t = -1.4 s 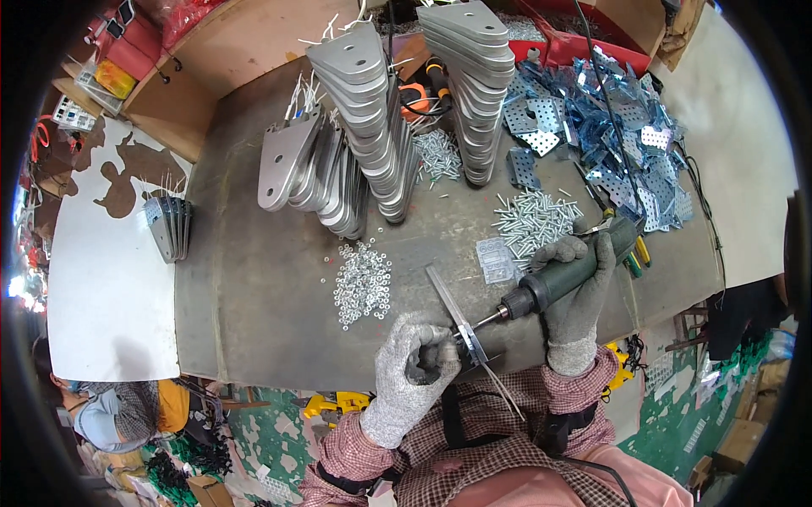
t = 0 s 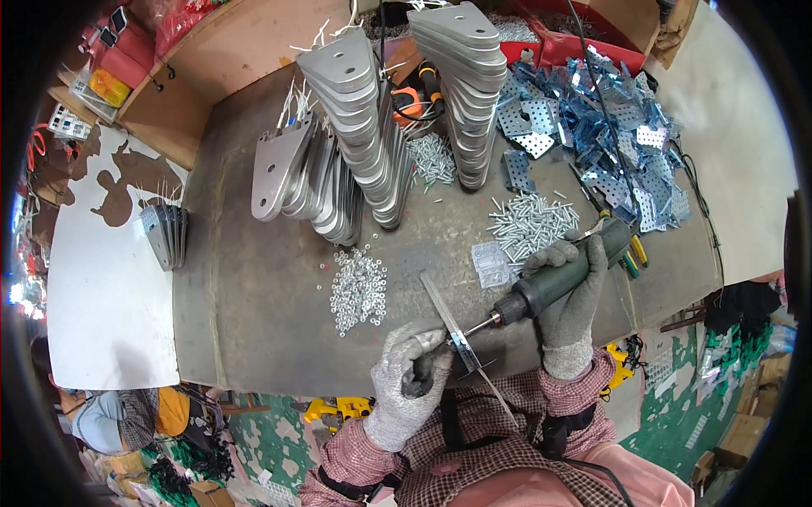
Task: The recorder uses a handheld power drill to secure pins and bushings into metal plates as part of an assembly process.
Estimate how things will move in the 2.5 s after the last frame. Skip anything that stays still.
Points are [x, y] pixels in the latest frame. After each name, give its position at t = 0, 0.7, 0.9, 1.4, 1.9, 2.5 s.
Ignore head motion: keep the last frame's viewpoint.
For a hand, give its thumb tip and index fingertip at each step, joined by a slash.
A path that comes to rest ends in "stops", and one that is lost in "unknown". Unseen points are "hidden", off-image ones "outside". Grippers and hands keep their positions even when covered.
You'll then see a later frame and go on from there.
dark green power drill: [558, 276] [571, 278] [626, 236] [678, 267] stops
metal plate assembly with wires: [455, 332] [457, 337] [451, 347] [351, 296] [260, 324] [164, 251]
left hand: [450, 353]/[441, 344] [449, 358]/[458, 343] [439, 359]/[464, 340] [371, 365]/[341, 319] [264, 351]/[258, 326] [184, 270]/[175, 264]
right hand: [595, 241]/[578, 239] [603, 255]/[576, 249] [631, 250]/[604, 224] [560, 325]/[566, 299] [403, 392]/[397, 360] [381, 407]/[366, 400]

